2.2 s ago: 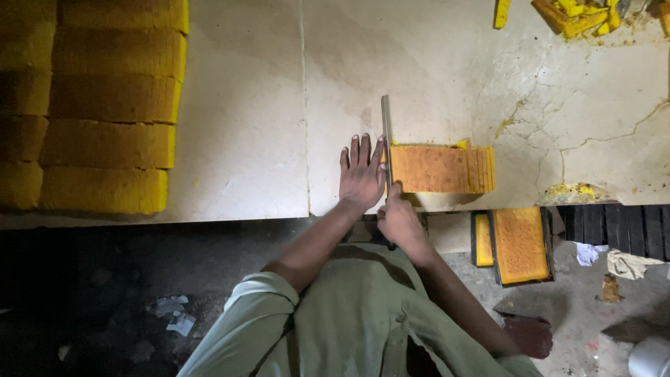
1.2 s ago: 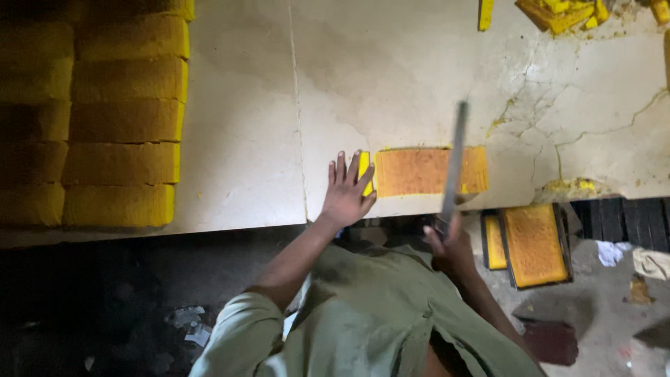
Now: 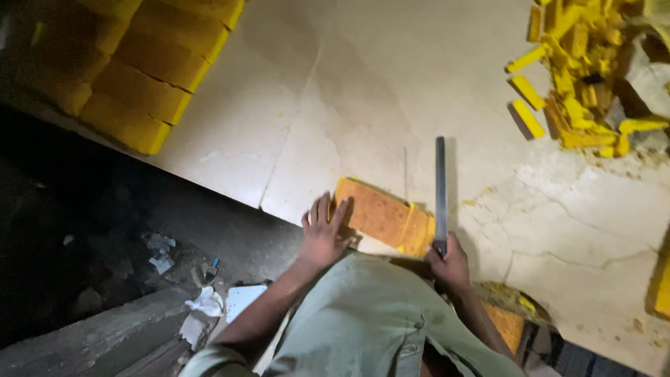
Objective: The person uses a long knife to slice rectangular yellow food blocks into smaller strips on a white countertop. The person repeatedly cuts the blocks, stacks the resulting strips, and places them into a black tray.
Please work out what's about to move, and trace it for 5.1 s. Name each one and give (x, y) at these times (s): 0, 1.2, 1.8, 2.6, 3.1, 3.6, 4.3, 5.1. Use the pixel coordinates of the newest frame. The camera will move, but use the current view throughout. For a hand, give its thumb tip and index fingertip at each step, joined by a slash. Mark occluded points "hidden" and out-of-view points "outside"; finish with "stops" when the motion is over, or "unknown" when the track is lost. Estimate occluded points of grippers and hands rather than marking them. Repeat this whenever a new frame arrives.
long knife with black handle: (441, 204) (365, 105) (559, 237) (581, 350) (609, 327) (605, 271) (490, 238) (423, 202)
rectangular yellow cake block: (385, 217) outside stops
rectangular yellow cake block: (662, 283) (662, 283) (662, 283) outside outside (526, 164) (442, 155) (414, 150)
left hand: (355, 242)/(347, 200) (312, 107)/(308, 86) (359, 229)/(352, 197) (610, 266)/(615, 263) (633, 223)/outside (489, 175)/(499, 135) (417, 175)/(403, 139) (389, 209)/(403, 173)
right hand: (427, 248)/(436, 242) (362, 143)/(369, 138) (533, 278)/(537, 283) outside (584, 354)/(582, 360) (582, 309)/(582, 311) (477, 282)/(481, 272) (406, 242)/(420, 236)

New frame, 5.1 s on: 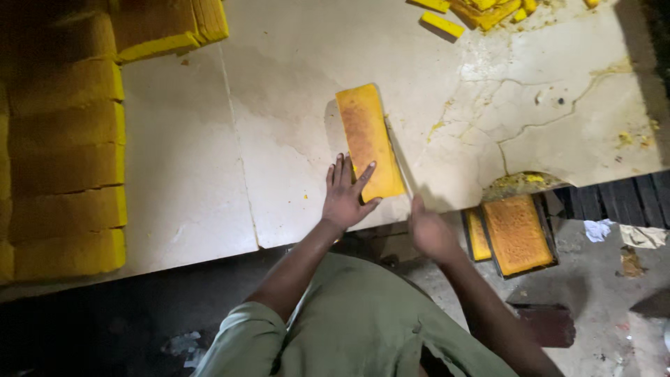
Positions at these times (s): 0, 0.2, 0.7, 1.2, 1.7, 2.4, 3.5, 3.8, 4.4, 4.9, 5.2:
long knife with black handle: (403, 176) (412, 202) (427, 171) (412, 127) (452, 119) (438, 189) (441, 174) (488, 208) (434, 160) (441, 172) (437, 170)
rectangular yellow cake block: (370, 142) (377, 142) (371, 116) (296, 37) (331, 89) (381, 176) (378, 186) (380, 185) (382, 186) (388, 182) (388, 181)
yellow cake end strip: hidden hidden hidden hidden hidden hidden (454, 172) (451, 104) (427, 27) stops
left hand: (378, 202)/(371, 164) (384, 197)/(377, 158) (391, 175)/(397, 162) (319, 70)/(309, 30) (368, 104)/(354, 59) (420, 190)/(412, 144) (436, 186)/(432, 159) (432, 166)/(433, 139) (433, 174)/(423, 149) (437, 172)/(426, 145) (433, 172)/(421, 144)
right hand: (409, 220)/(418, 207) (425, 258)/(432, 249) (426, 209)/(434, 203) (443, 144)/(448, 149) (453, 155)/(467, 139) (454, 239)/(456, 217) (446, 226)/(455, 213) (480, 263)/(490, 247) (438, 207)/(446, 189) (445, 216)/(453, 193) (433, 231)/(451, 194)

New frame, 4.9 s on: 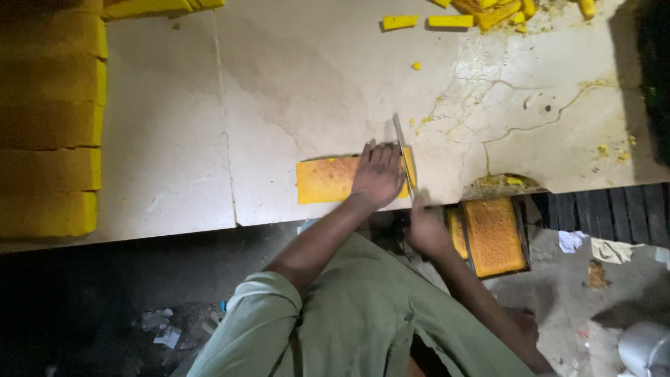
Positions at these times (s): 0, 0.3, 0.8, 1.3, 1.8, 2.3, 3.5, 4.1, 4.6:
long knife with black handle: (407, 173) (404, 169) (401, 161) (401, 180) (407, 210) (399, 180) (386, 162) (384, 164) (388, 172)
left hand: (402, 171)/(394, 144) (399, 171)/(390, 142) (396, 173)/(389, 143) (396, 173)/(386, 145) (392, 172)/(384, 145) (390, 170)/(380, 141) (382, 171)/(373, 142) stops
right hand: (408, 216)/(417, 193) (395, 229)/(415, 194) (398, 213)/(412, 185) (404, 229)/(413, 212) (402, 266)/(410, 232) (394, 245)/(409, 208) (383, 220)/(397, 185) (381, 212)/(396, 174) (382, 222)/(399, 191)

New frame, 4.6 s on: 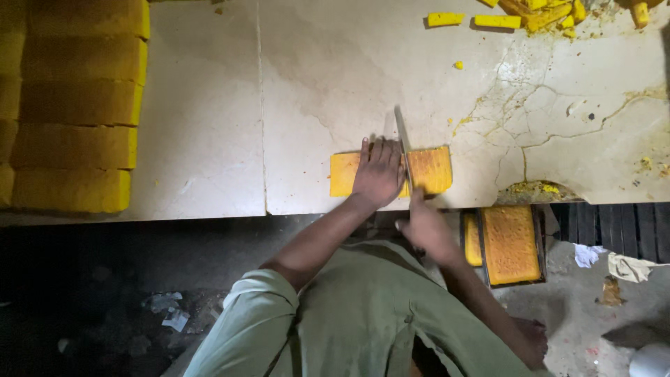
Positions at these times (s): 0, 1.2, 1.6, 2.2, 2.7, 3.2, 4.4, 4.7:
long knife with black handle: (408, 173) (402, 191) (405, 193) (398, 179) (394, 159) (395, 174) (400, 207) (392, 178)
rectangular yellow cake block: (390, 173) (395, 171) (395, 169) (399, 173) (399, 172) (402, 170) (404, 174) (406, 175)
left hand: (402, 170)/(395, 141) (396, 170)/(388, 142) (394, 169)/(385, 141) (389, 173)/(383, 142) (388, 169)/(381, 140) (387, 168)/(378, 142) (384, 173)/(375, 144) (383, 174)/(374, 145)
right hand: (400, 222)/(418, 193) (395, 245)/(411, 212) (400, 244)/(414, 207) (395, 228)/(413, 191) (387, 205)/(400, 178) (394, 225)/(405, 201) (392, 269)/(405, 234) (386, 228)/(402, 201)

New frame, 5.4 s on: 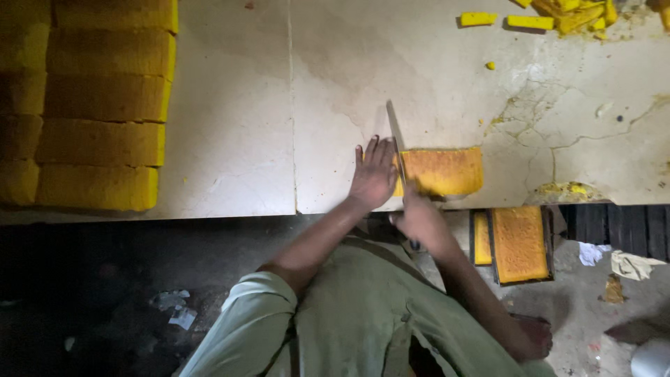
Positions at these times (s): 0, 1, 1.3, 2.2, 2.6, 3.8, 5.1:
long knife with black handle: (402, 170) (400, 208) (395, 173) (392, 167) (391, 176) (385, 181) (530, 181)
rectangular yellow cake block: (426, 173) (427, 171) (429, 176) (432, 173) (432, 173) (435, 169) (476, 179)
left hand: (394, 169)/(388, 141) (389, 171)/(383, 140) (387, 169)/(383, 139) (385, 171)/(380, 141) (384, 172)/(378, 142) (376, 173)/(374, 144) (396, 119)/(392, 96)
right hand: (394, 217)/(408, 187) (386, 261)/(399, 223) (387, 219)/(401, 191) (384, 222)/(402, 183) (385, 227)/(402, 198) (387, 237)/(400, 206) (504, 221)/(510, 218)

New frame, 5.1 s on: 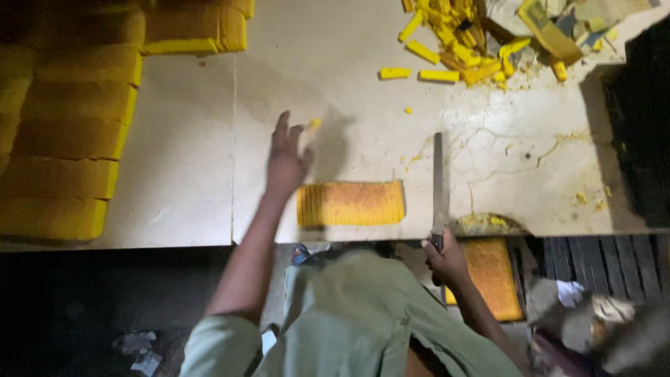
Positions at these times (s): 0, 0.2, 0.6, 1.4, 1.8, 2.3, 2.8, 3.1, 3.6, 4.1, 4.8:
long knife with black handle: (439, 204) (422, 191) (391, 170) (282, 80) (329, 195) (395, 127) (451, 8) (402, 120) (508, 137) stops
rectangular yellow cake block: (351, 203) (351, 203) (337, 191) (212, 68) (189, 55) (189, 55) (189, 55) (189, 55) (189, 55) (189, 55) hidden
left hand: (307, 151)/(301, 132) (345, 182)/(341, 150) (320, 228)/(304, 197) (207, 110)/(190, 88) (244, 147)/(224, 132) (349, 146)/(326, 128) (342, 148)/(320, 130) (349, 145)/(326, 127) (341, 162)/(327, 143) (400, 216)/(406, 187) (462, 202)/(468, 176)
right hand: (424, 243)/(432, 239) (423, 230)/(428, 219) (395, 206)/(397, 197) (285, 119)/(285, 110) (365, 214)/(359, 195) (429, 134)/(425, 127) (460, 27)/(460, 21) (432, 143)/(433, 135) (503, 165)/(536, 161) (401, 317)/(409, 311) (455, 298)/(460, 296)

